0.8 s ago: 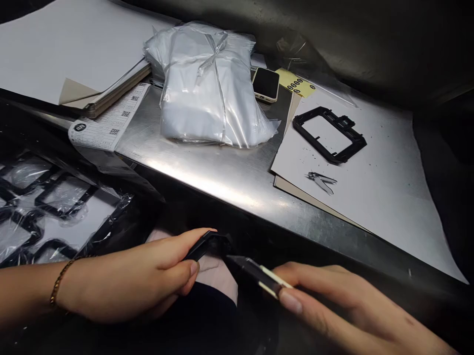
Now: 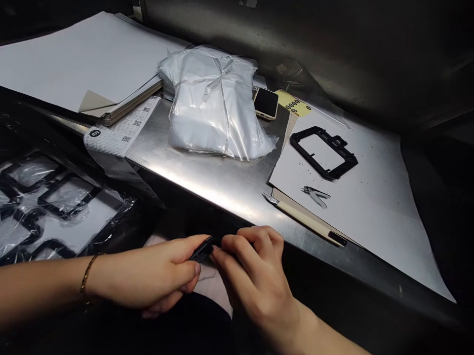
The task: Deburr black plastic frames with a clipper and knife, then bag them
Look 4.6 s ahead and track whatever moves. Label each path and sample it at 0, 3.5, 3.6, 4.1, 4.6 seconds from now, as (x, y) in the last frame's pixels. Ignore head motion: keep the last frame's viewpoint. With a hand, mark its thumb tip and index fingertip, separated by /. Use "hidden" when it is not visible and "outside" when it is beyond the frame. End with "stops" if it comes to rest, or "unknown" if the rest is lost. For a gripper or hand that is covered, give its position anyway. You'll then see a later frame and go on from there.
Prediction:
black plastic frame: (205, 248) (148, 301) (145, 303) (191, 303) (148, 316)
clear plastic bag: hidden (207, 256) (208, 255) (176, 237) (192, 276)
left hand: (200, 261)/(207, 261) (134, 267)/(128, 277) (120, 259)/(133, 267) (176, 255)/(177, 264) (161, 256)/(157, 275)
right hand: (225, 251)/(217, 249) (230, 253)/(220, 260) (222, 259)/(217, 263) (200, 276)/(199, 274) (178, 335)/(174, 333)

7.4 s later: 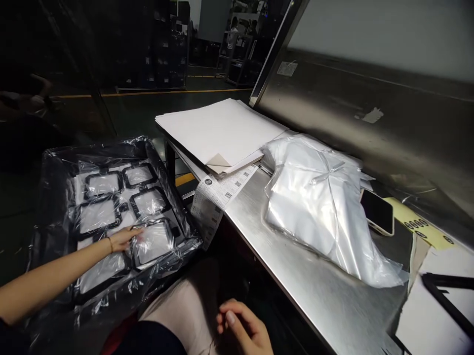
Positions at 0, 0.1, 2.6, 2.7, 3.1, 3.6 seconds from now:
black plastic frame: (455, 301) (455, 301) outside outside outside hidden

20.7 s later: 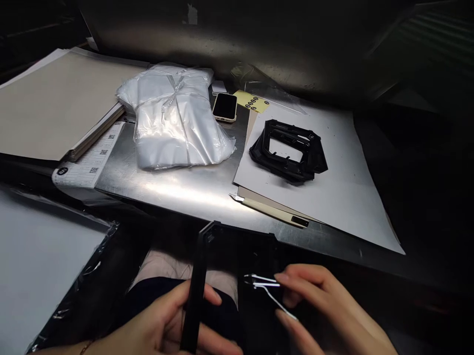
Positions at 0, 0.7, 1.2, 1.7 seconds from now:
black plastic frame: (233, 291) (236, 288) (232, 282) (228, 266)
metal nail clipper: (267, 289) (269, 280) (271, 273) (298, 281)
left hand: outside/(216, 305) outside/(225, 294) (210, 342)/(209, 294) (213, 296)/(232, 267)

